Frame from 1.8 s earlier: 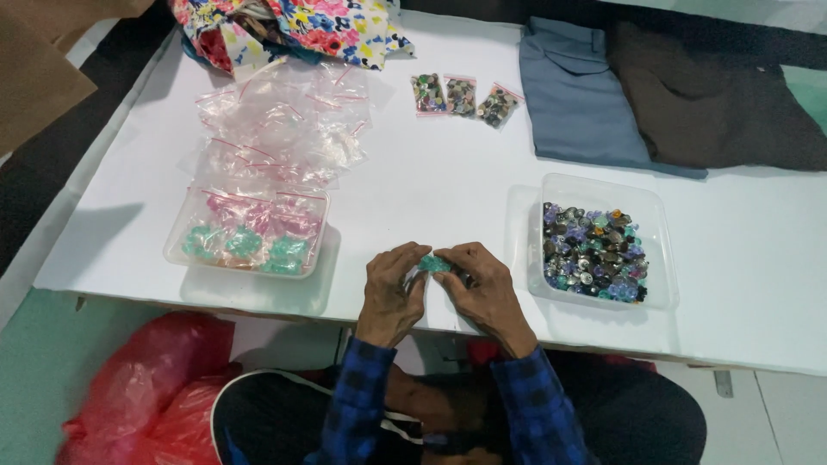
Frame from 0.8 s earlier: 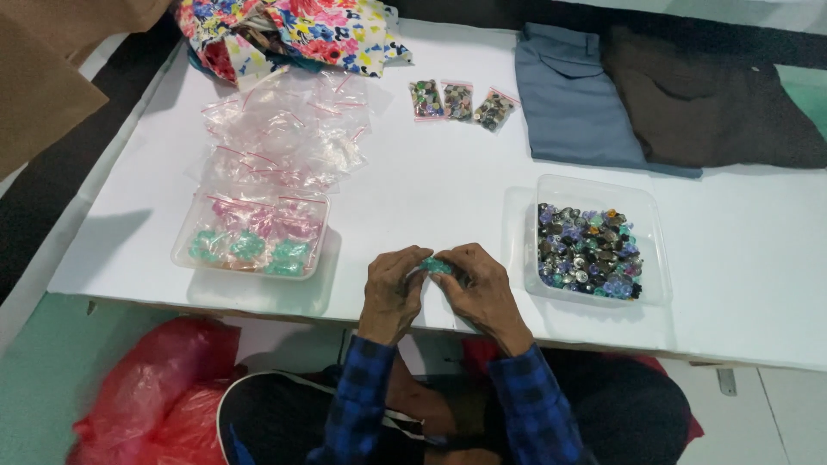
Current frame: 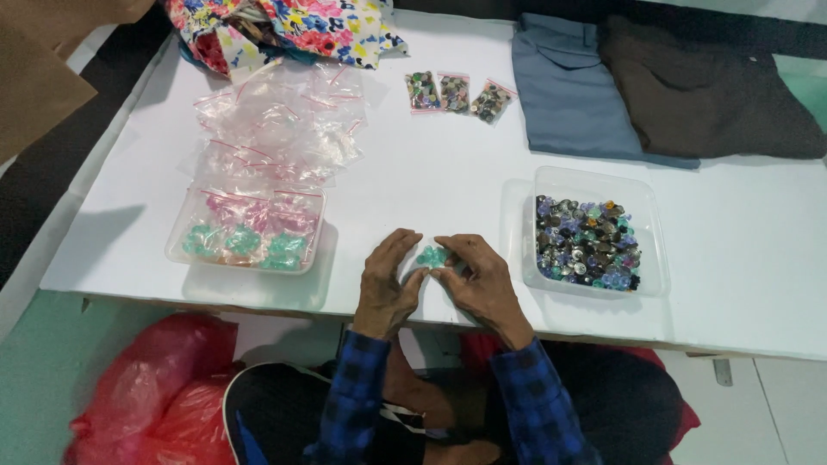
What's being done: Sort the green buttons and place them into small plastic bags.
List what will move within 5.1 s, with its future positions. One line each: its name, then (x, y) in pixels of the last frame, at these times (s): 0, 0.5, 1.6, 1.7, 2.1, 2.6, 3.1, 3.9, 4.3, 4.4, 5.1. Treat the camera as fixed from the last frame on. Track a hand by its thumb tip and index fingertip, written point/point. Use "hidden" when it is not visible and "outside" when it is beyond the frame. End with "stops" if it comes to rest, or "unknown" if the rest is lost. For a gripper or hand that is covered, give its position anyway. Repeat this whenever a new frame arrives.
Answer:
green button: hidden hidden hidden hidden hidden hidden hidden hidden (598, 220) (599, 219) (516, 250)
left hand: (425, 268)/(421, 236) (418, 272)/(421, 246) (561, 247)/(577, 229) (561, 247)/(575, 227) (576, 252)/(578, 228) (577, 249)/(585, 238) (591, 239)/(589, 223) (570, 236)/(580, 233) (575, 238)/(584, 226) (577, 240)/(584, 227) (505, 252)/(509, 246)
right hand: (435, 269)/(437, 239) (438, 269)/(439, 243) (592, 225)/(583, 212) (596, 225)/(584, 209) (611, 232)/(604, 226) (611, 228)/(599, 223) (608, 235)/(598, 223) (603, 217)/(591, 213) (604, 227)/(592, 209) (600, 230)/(589, 212) (514, 257)/(514, 248)

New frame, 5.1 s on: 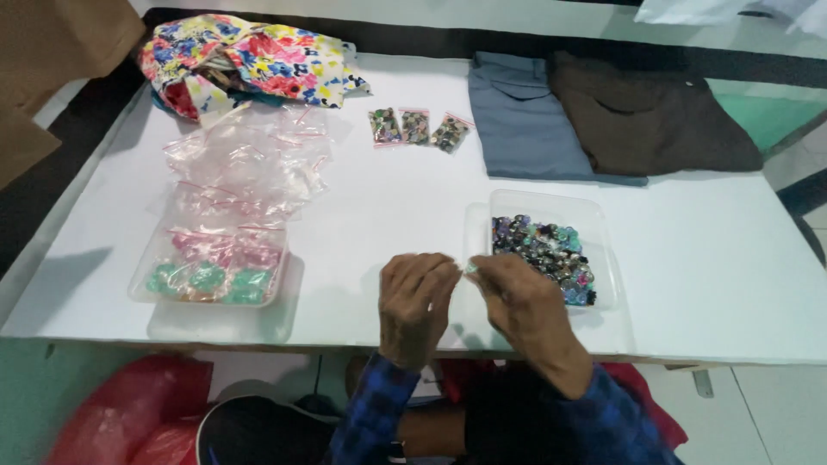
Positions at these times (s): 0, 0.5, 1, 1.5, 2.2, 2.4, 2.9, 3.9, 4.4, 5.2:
small clear zip bag: hidden hidden hidden (303, 189) (350, 201) (349, 191) (372, 164) (354, 186) (350, 231) (361, 260)
small clear zip bag: hidden hidden hidden (247, 199) (282, 244) (295, 233) (259, 234) (251, 245) stops
left hand: (459, 273)/(460, 266) (389, 306)/(378, 290) (339, 268)/(339, 257) (332, 263)/(336, 258) (344, 237)/(338, 232) (352, 221)/(348, 223) (323, 203)/(325, 227) (357, 204)/(344, 199) (358, 220)/(353, 233) (362, 256)/(361, 265)
right hand: (468, 277)/(468, 268) (399, 303)/(410, 281) (327, 219)/(328, 210) (317, 189)/(318, 184) (371, 171)/(364, 165) (369, 182)/(366, 177) (400, 152)/(394, 154) (387, 161)/(384, 170) (357, 244)/(356, 213) (377, 268)/(373, 248)

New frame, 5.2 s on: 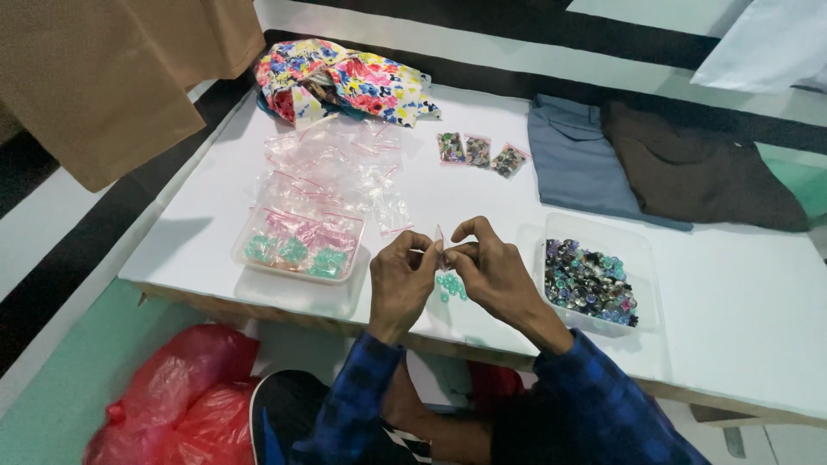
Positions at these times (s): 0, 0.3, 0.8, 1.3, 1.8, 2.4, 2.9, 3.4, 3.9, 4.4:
small clear zip bag: (439, 248) (430, 255) (428, 270) (397, 277) (407, 276) (419, 271) (419, 270) (412, 269) (418, 270) (408, 268)
left hand: (440, 245)/(438, 253) (423, 262)/(419, 266) (419, 284)/(430, 278) (387, 281)/(390, 276) (392, 282)/(396, 276) (413, 269)/(416, 265) (413, 272)/(416, 265) (400, 270)/(407, 260) (406, 270)/(412, 263) (397, 266)/(402, 261)
right hand: (452, 255)/(451, 239) (453, 277)/(427, 266) (449, 286)/(429, 278) (446, 282)/(431, 257) (465, 287)/(461, 278) (431, 261)/(422, 247) (436, 259)/(427, 231) (461, 283)/(447, 274) (451, 258)/(440, 240) (451, 268)/(445, 256)

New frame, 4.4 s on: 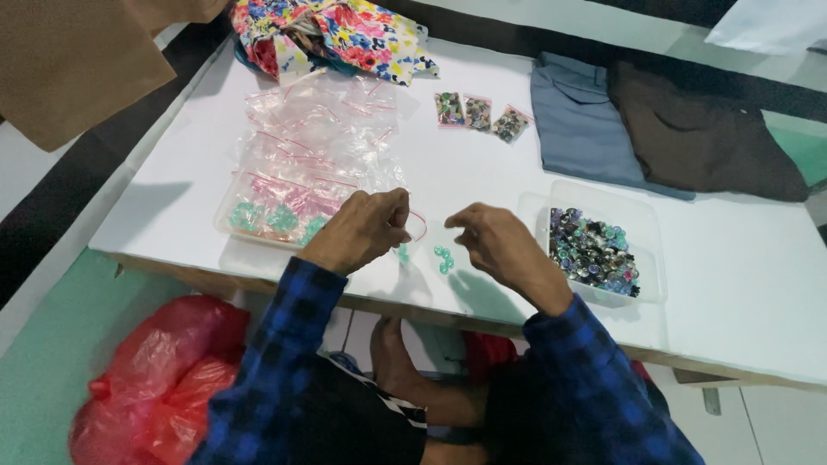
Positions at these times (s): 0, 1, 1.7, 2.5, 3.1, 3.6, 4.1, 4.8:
small bunch of green buttons: (443, 260) (443, 260) (394, 253) (393, 252) (397, 256) (407, 258) (422, 271) (419, 264)
left hand: (398, 236)/(403, 230) (398, 239)/(401, 231) (387, 233)/(386, 226) (385, 234)/(384, 227) (393, 238)/(395, 229) (410, 238)/(401, 228) (430, 238)/(425, 208) (413, 211)/(401, 218)
right hand: (455, 238)/(448, 224) (460, 228)/(453, 219) (445, 256)/(438, 237) (438, 267)/(423, 256) (426, 230)/(416, 215) (418, 242)/(421, 194) (431, 243)/(422, 219) (423, 246)/(420, 230)

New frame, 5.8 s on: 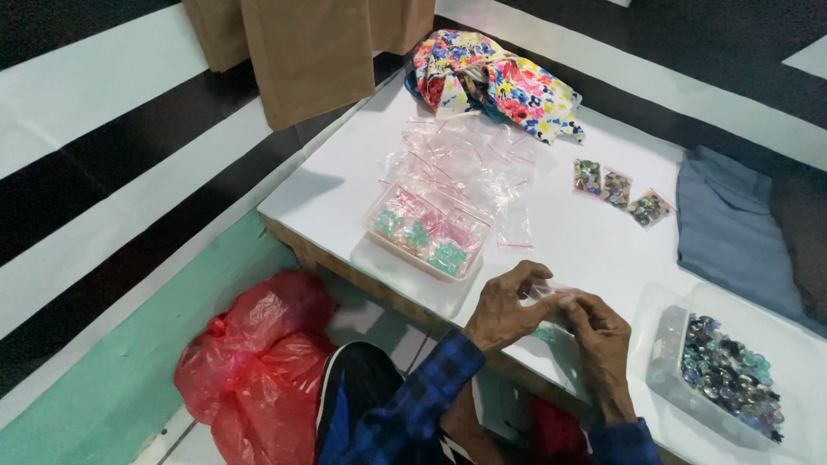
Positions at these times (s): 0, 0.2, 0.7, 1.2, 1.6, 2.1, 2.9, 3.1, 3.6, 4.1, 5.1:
small bunch of green buttons: (545, 333) (524, 301) (417, 246) (420, 238) (418, 238) (424, 245) stops
small clear zip bag: (545, 307) (544, 281) (446, 224) (432, 224) (427, 220) (434, 229) stops
left hand: (566, 302)/(550, 277) (548, 308)/(534, 292) (445, 231)/(436, 232) (436, 241)/(421, 226) (435, 252)/(425, 237) (424, 249)/(417, 226) (437, 258)/(440, 233) (508, 275)/(512, 259) (734, 355)/(745, 346) (722, 371)/(728, 356) (718, 352)/(738, 353)
right hand: (565, 304)/(560, 293) (568, 271)/(562, 261) (471, 207)/(472, 206) (445, 211)/(448, 203) (445, 218)/(443, 197) (461, 200)/(459, 187) (477, 230)/(485, 212) (539, 243)/(537, 231) (750, 368)/(725, 360) (761, 370)/(750, 355) (770, 374)/(752, 364)

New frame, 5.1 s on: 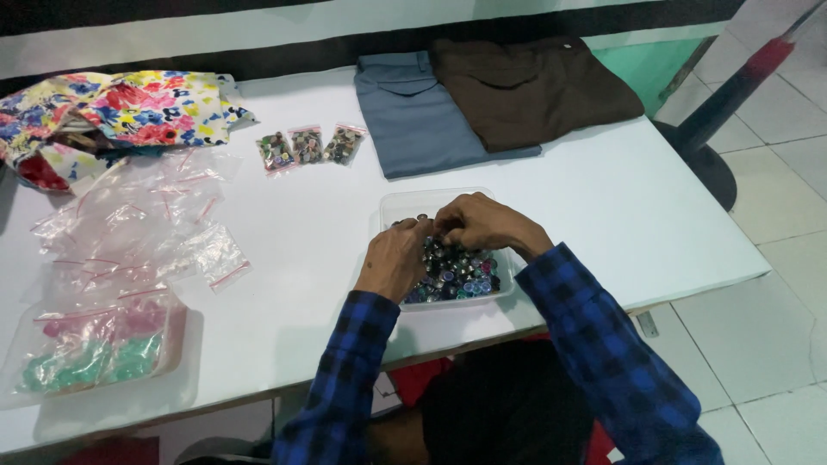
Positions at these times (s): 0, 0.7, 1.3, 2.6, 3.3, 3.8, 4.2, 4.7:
left hand: (414, 247)/(430, 235) (405, 246)/(418, 239) (410, 282)/(417, 268) (415, 263)/(418, 257) (407, 274)/(414, 247) (408, 276)/(411, 246) (399, 249)/(409, 236) (389, 267)/(407, 257)
right hand: (445, 241)/(436, 239) (448, 231)/(426, 233) (433, 238)/(420, 240) (433, 239)/(422, 233) (423, 287)/(418, 270) (425, 287)/(418, 280) (421, 291)/(419, 276) (431, 252)/(421, 237)

